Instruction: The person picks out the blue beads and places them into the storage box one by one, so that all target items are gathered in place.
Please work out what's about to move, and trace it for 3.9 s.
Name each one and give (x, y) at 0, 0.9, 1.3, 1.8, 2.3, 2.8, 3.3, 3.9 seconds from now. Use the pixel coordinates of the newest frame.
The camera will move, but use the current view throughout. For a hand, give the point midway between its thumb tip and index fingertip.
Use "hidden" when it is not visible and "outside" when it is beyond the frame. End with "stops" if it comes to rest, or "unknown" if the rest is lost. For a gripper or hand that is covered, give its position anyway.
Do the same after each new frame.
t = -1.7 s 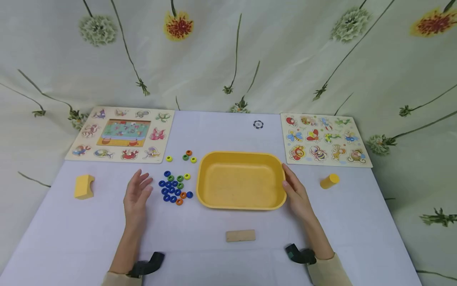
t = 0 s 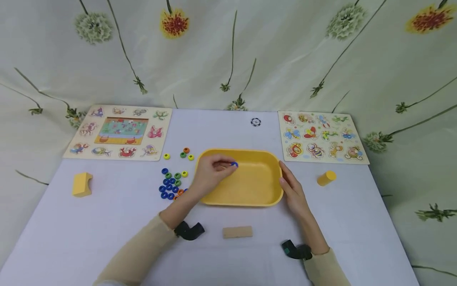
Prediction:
blue bead: (234, 164) (264, 177) stops
blue bead: (165, 171) (165, 171) (165, 171) (165, 171) (165, 171) (164, 172) (208, 161) (258, 177)
left hand: (225, 165) (257, 175) (225, 184) (141, 172) (150, 168) (156, 171) (201, 162) (248, 177)

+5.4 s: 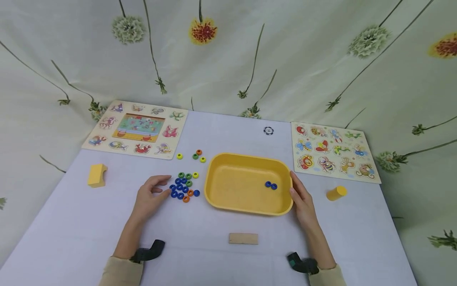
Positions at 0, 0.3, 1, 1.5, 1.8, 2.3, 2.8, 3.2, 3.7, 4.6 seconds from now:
blue bead: (173, 188) (173, 188) (220, 165) (263, 177) stops
blue bead: (178, 181) (178, 181) (178, 181) (178, 181) (178, 181) (178, 181) (178, 181) (178, 181) (179, 181) (258, 180)
left hand: (162, 182) (164, 184) (213, 165) (254, 177) (255, 179) (223, 177) (164, 172) (168, 176) (169, 179) (248, 180)

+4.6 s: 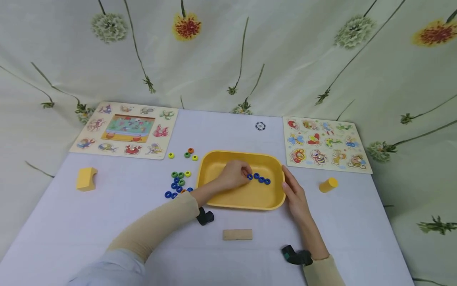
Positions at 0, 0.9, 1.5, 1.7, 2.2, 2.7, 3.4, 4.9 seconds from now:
blue bead: (168, 194) (168, 194) (168, 194) (168, 194) (173, 187) (252, 182) stops
left hand: (240, 177) (176, 181) (161, 191) (161, 192) (169, 186) (244, 183) (247, 181) (167, 195)

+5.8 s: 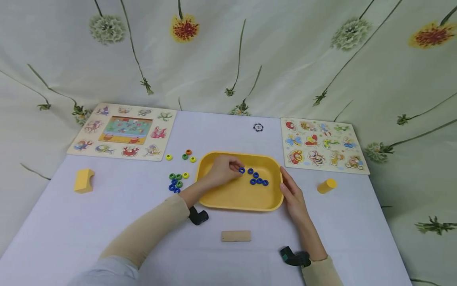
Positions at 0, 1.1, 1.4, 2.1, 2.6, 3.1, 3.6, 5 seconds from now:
blue bead: (171, 188) (171, 188) (171, 188) (172, 188) (199, 169) (241, 170) stops
left hand: (233, 172) (192, 179) (159, 180) (163, 186) (194, 170) (233, 170) (228, 174) (170, 189)

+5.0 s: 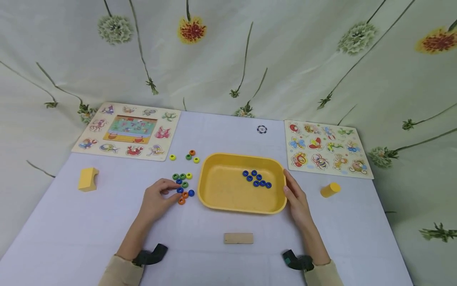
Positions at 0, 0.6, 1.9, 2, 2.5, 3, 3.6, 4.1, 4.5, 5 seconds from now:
blue bead: (180, 191) (240, 172) (246, 177) stops
blue bead: (179, 182) (179, 182) (179, 182) (179, 182) (179, 181) (183, 176) (239, 169) (241, 174) stops
left hand: (174, 189) (232, 173) (167, 176) (167, 178) (172, 180) (178, 174) (231, 169) (232, 172) (197, 179) (182, 187)

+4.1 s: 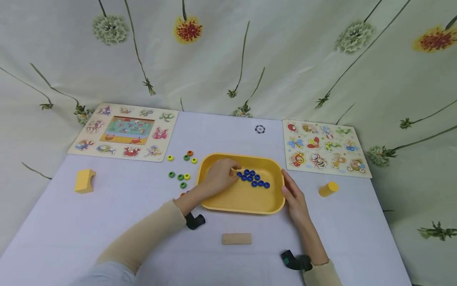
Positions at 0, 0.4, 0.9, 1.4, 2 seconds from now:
blue bead: (189, 194) (189, 194) (189, 194) (189, 194) (208, 170)
left hand: (230, 173) (194, 181) (179, 188) (184, 192) (202, 172)

